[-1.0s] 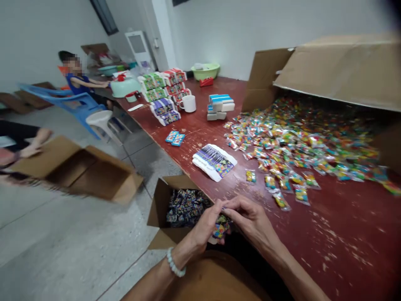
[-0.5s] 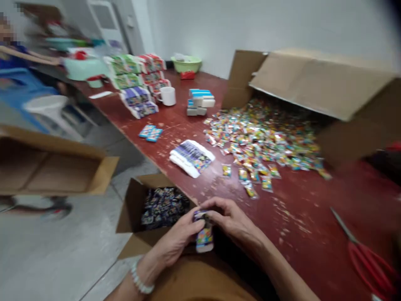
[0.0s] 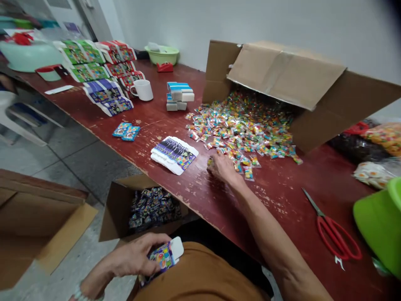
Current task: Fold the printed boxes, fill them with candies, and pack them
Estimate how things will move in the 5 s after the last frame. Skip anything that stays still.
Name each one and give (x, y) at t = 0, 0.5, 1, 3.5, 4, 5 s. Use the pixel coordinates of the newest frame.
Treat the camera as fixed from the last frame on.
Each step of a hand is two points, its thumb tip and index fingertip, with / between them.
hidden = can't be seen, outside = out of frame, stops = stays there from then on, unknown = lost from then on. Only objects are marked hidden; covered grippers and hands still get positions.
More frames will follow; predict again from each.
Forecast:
purple printed candy box: (163, 258) (180, 216) (179, 220) hidden hidden hidden
purple printed candy box: hidden hidden hidden (184, 158) (185, 183) (191, 200)
clear packet of colorful candies: (211, 164) (190, 189) hidden hidden hidden hidden
left hand: (162, 269)/(172, 247) (194, 220)/(190, 203) (181, 199)/(190, 197) unknown
right hand: (211, 166)/(209, 162) (188, 192)/(191, 188) (191, 195)/(186, 186) (177, 165)/(189, 148) (194, 165)/(195, 166) (194, 188)/(201, 179)

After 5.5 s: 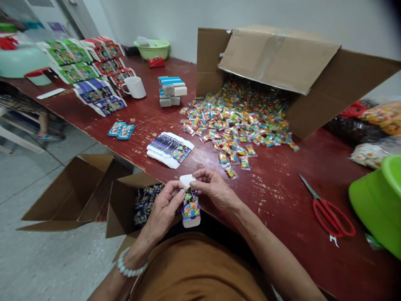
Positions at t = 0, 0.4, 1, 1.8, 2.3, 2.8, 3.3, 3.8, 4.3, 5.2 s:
purple printed candy box: (190, 205) (183, 208) (186, 206) (189, 209) (191, 209) (192, 206) (197, 220) (173, 226) (186, 210) (187, 211)
clear packet of colorful candies: (231, 172) (231, 172) (231, 172) (231, 172) (231, 172) (231, 172) (232, 172) (210, 187) (190, 205) hidden
left hand: (189, 192)/(185, 189) (182, 186)/(193, 197) (186, 188)/(195, 194) (189, 193)/(195, 185) (189, 191)/(193, 181) (192, 190)/(194, 180) (197, 205)/(198, 199) (177, 235)/(180, 229) (192, 218)/(194, 201) (190, 194)/(194, 181)
right hand: (190, 184)/(193, 180) (188, 188)/(188, 189) (189, 187)/(192, 191) (194, 196)/(195, 201) (194, 189)/(195, 193) (192, 194)/(193, 194) (223, 172)/(225, 164) (213, 190)/(216, 190) (192, 203)/(191, 195) (196, 193)/(193, 189)

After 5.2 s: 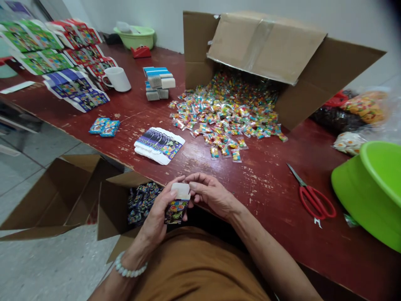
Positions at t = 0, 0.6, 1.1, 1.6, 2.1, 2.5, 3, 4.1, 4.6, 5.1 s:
purple printed candy box: (177, 207) (177, 209) (169, 211) hidden hidden hidden hidden hidden hidden hidden
purple printed candy box: hidden hidden hidden (171, 150) (175, 200) (173, 199) (180, 189) (171, 198) (172, 201) (174, 201)
left hand: (180, 190)/(184, 176) (172, 180)/(191, 181) (174, 188)/(179, 179) (140, 184)/(136, 176) (172, 193)/(185, 193) (187, 196)/(185, 196) (184, 190)/(165, 172) (166, 174)/(180, 175) (169, 175)/(183, 178) (170, 177)/(185, 194)
right hand: (185, 188)/(183, 184) (181, 195)/(182, 199) (173, 199)/(173, 197) (170, 149)/(180, 141) (179, 173)/(180, 171) (179, 186)/(180, 169) (183, 178)/(187, 166) (173, 183)/(176, 185) (175, 187)/(178, 191) (178, 186)/(173, 186)

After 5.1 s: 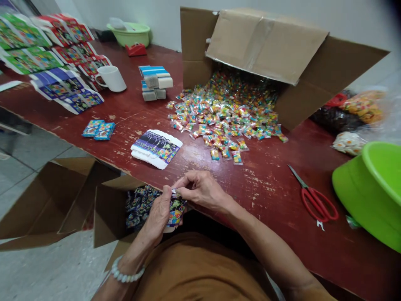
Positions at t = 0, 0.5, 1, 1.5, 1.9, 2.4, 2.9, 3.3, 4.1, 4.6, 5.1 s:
purple printed candy box: (175, 210) (177, 212) (180, 210) (181, 212) (179, 210) (187, 214) (165, 252) (180, 213) (180, 220) (184, 234) (178, 228)
clear packet of colorful candies: (237, 157) (237, 157) (237, 157) (237, 157) (237, 157) (237, 157) (238, 156) (194, 196) hidden hidden hidden
left hand: (171, 184)/(186, 201) (171, 185)/(190, 199) (176, 184)/(190, 205) (180, 187)/(192, 200) (173, 183)/(182, 178) (184, 193)/(184, 180) (159, 253)/(165, 235) (184, 224)/(188, 204) (185, 199)/(193, 204) (186, 203)/(200, 210) (174, 198)/(199, 201)
right hand: (179, 193)/(173, 193) (180, 191)/(176, 194) (178, 185)/(182, 189) (178, 193)/(180, 196) (173, 221)/(173, 191) (184, 230)/(174, 186) (236, 157)/(238, 157) (200, 195)/(191, 189) (189, 204)/(188, 194) (191, 221)/(192, 220) (178, 214)/(185, 217)

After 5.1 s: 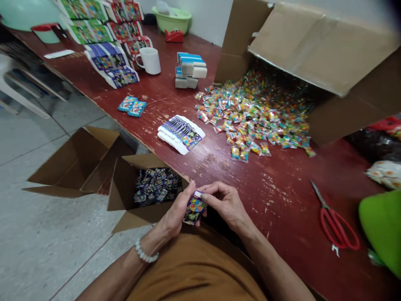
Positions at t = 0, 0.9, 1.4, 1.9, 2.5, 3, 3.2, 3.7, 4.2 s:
purple printed candy box: hidden (191, 139) (196, 163) (199, 180) (202, 178) (201, 188) (201, 188) (199, 194) (195, 187)
left hand: (195, 180)/(214, 190) (162, 166)/(162, 162) (174, 162)/(177, 159) (212, 182)/(207, 185) (204, 179)/(189, 159) (201, 174)/(197, 171) (202, 175)/(196, 172) (200, 169)/(204, 176) (192, 165)/(206, 180)
right hand: (199, 195)/(204, 200) (193, 137)/(203, 132) (209, 143)/(211, 144) (211, 166)/(209, 154) (207, 167)/(210, 161) (204, 172)/(210, 164) (203, 172)/(206, 173) (204, 172)/(203, 174) (200, 167)/(200, 171)

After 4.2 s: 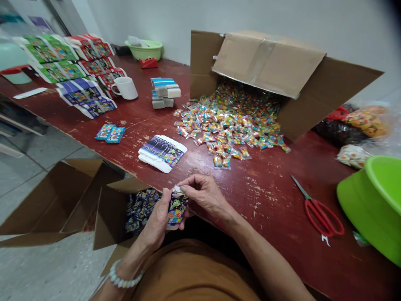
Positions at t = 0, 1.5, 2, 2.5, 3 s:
purple printed candy box: (177, 208) (158, 251) (173, 226) (176, 222) (175, 225)
clear packet of colorful candies: (217, 161) (215, 161) (186, 195) hidden hidden
left hand: (170, 187)/(190, 197) (161, 249)/(164, 235) (181, 219)/(180, 205) (176, 200)/(184, 198) (173, 193)/(183, 192)
right hand: (178, 187)/(180, 191) (215, 161)/(216, 159) (187, 191)/(192, 182) (188, 200)/(190, 196) (181, 210)/(179, 215)

